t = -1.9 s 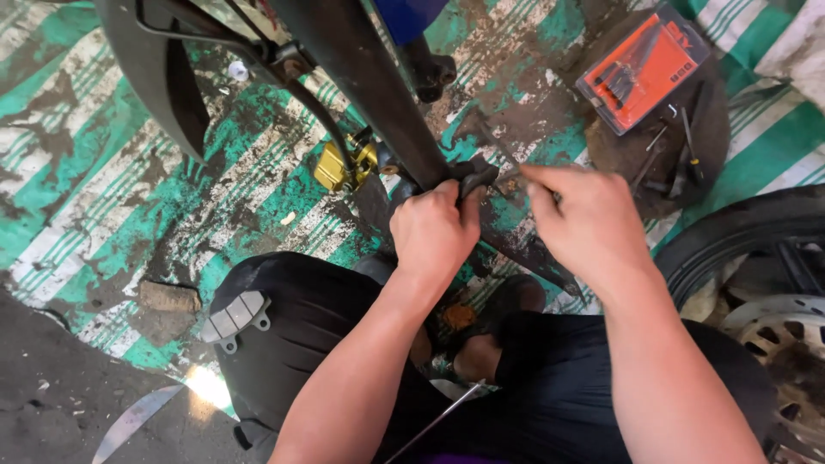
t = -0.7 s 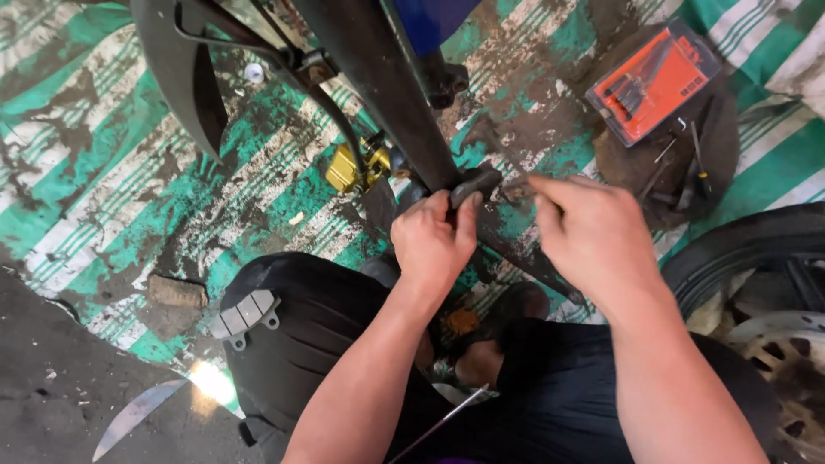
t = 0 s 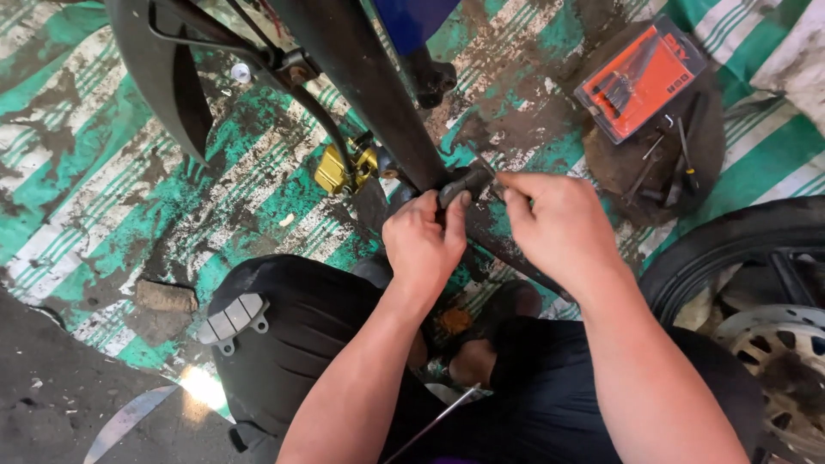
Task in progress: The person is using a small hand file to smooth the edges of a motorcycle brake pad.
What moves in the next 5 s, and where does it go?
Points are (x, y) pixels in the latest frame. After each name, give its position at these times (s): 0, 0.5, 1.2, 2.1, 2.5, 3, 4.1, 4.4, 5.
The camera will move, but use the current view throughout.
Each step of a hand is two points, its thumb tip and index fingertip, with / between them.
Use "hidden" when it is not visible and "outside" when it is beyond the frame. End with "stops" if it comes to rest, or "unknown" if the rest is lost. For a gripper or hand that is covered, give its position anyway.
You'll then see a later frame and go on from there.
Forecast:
gray brake pad: (462, 187) (463, 189) (461, 185) (462, 187) (460, 188) (460, 183) (458, 183) (461, 184) (577, 326)
small hand file with yellow and black handle: (495, 175) (523, 190) (507, 191) (503, 190) (505, 193) (491, 171) (497, 179) (555, 147) (646, 177)
left hand: (470, 196)/(447, 222) (465, 194)/(449, 215) (466, 197)/(450, 216) (462, 189)/(450, 225) (463, 190)/(449, 225) (470, 193)/(446, 227) (459, 193)/(446, 210) (462, 197)/(447, 217) (559, 331)/(552, 346)
right hand: (518, 200)/(497, 189) (542, 216)/(523, 192) (533, 229)/(514, 199) (525, 217)/(505, 194) (527, 218)/(509, 198) (519, 196)/(498, 181) (536, 212)/(513, 181) (587, 193)/(575, 158) (635, 225)/(624, 220)

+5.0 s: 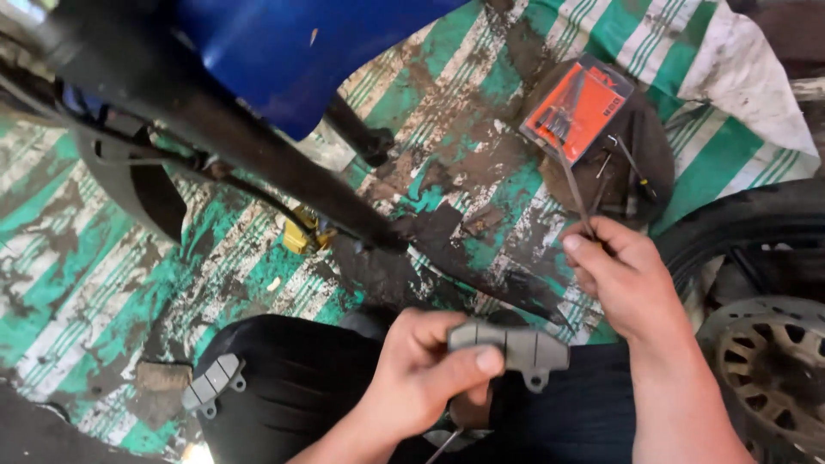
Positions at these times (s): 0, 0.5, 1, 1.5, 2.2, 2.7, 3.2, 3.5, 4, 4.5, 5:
gray brake pad: (509, 349) (469, 254) (466, 247) (463, 245) (470, 247) (474, 253) (471, 247) (471, 247) (418, 235) (410, 233) (409, 233)
small hand file with yellow and black handle: (577, 200) (522, 198) (521, 200) (521, 210) (525, 213) (529, 216) (528, 222) (528, 221) (487, 215) (459, 240) (457, 235)
left hand: (493, 356)/(490, 372) (464, 265)/(461, 275) (460, 256)/(457, 250) (461, 255)/(459, 238) (467, 261)/(462, 253) (475, 270)/(469, 254) (469, 261)/(465, 259) (471, 261)/(466, 258) (422, 243)/(423, 258) (409, 234)/(418, 252) (408, 233)/(416, 256)
right hand: (576, 244)/(566, 241) (513, 258)/(509, 241) (506, 261)/(506, 240) (500, 258)/(500, 237) (504, 252)/(507, 235) (510, 250)/(507, 235) (507, 250)/(513, 248) (506, 250)/(510, 246) (497, 258)/(491, 231) (490, 286)/(473, 255) (494, 278)/(475, 251)

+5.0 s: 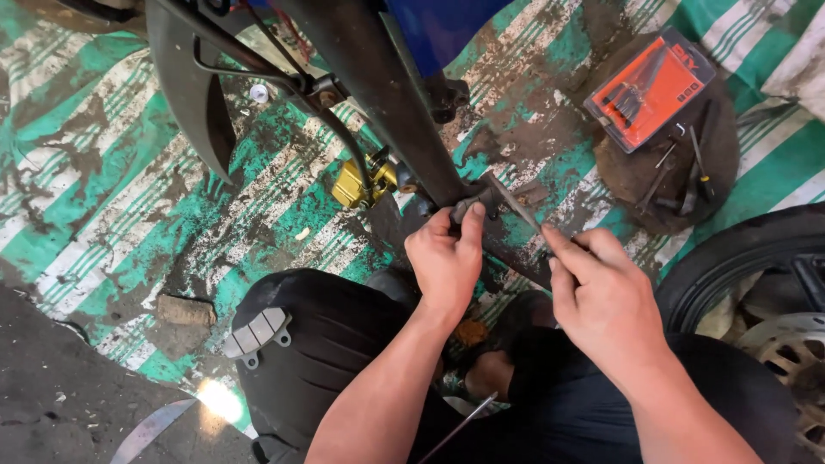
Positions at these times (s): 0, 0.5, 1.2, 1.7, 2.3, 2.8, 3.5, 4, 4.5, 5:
small hand file with yellow and black handle: (523, 213) (510, 200) (519, 185) (522, 188) (516, 205) (509, 209) (519, 215) (511, 209) (498, 208) (491, 199)
right hand: (558, 262)/(541, 231) (539, 237)/(520, 210) (542, 214)/(523, 195) (545, 218)/(527, 203) (550, 245)/(532, 220) (542, 241)/(519, 221) (548, 252)/(527, 231) (552, 249)/(531, 221) (529, 243)/(505, 222) (520, 229)/(498, 210)

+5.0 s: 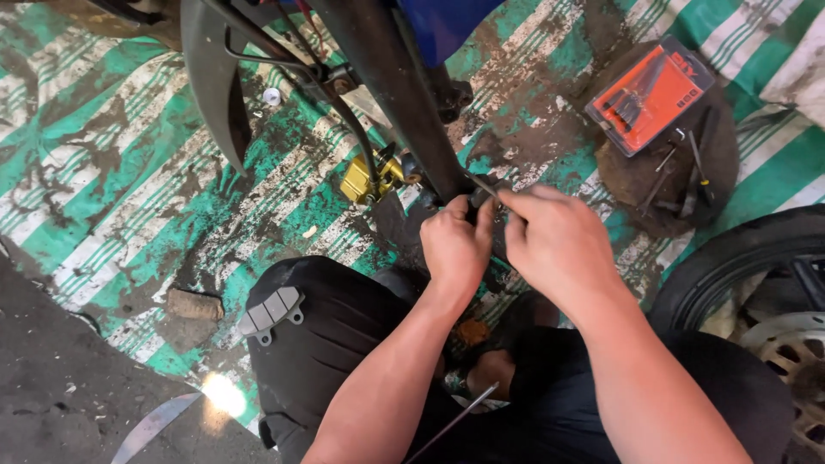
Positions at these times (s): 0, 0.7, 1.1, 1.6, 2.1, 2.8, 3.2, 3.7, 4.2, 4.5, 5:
gray brake pad: (480, 195) (482, 190) (483, 194) (483, 191) (525, 208) (575, 272) (568, 253) (567, 247) (567, 252) stops
small hand file with yellow and black handle: (492, 192) (517, 200) (516, 198) (512, 202) (613, 159) (633, 203) (633, 192) (638, 185) (635, 187) (642, 191) (631, 190)
left hand: (490, 198)/(479, 219) (491, 202)/(475, 220) (490, 202)/(473, 216) (492, 203)/(476, 219) (517, 213)/(520, 215) (561, 272)/(563, 276) (558, 262)/(558, 260) (556, 260)/(558, 252) (561, 268)/(564, 245) (564, 277)/(569, 252) (564, 275)/(563, 252)
right hand: (520, 221)/(500, 203) (543, 236)/(525, 212) (544, 230)/(523, 210) (540, 235)/(522, 214) (608, 201)/(598, 192) (644, 294)/(609, 262) (634, 267)/(616, 244) (627, 261)/(615, 237) (630, 262)/(614, 242) (635, 272)/(615, 250) (629, 270)/(613, 248)

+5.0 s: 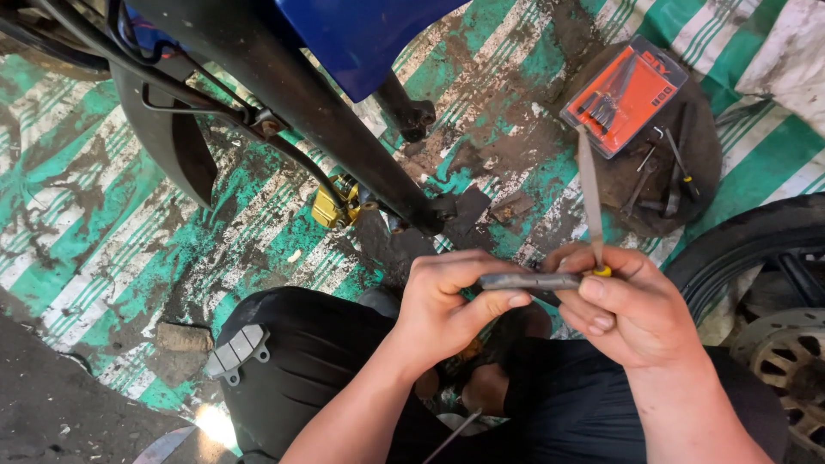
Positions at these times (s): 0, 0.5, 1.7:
gray brake pad: (530, 281) (519, 269) (445, 208)
small hand file with yellow and black handle: (592, 209) (577, 203) (480, 221)
left hand: (525, 302)/(524, 277) (514, 283)/(504, 292) (448, 212)/(441, 236)
right hand: (595, 291)/(577, 269) (583, 276)/(567, 257) (518, 267)/(491, 237)

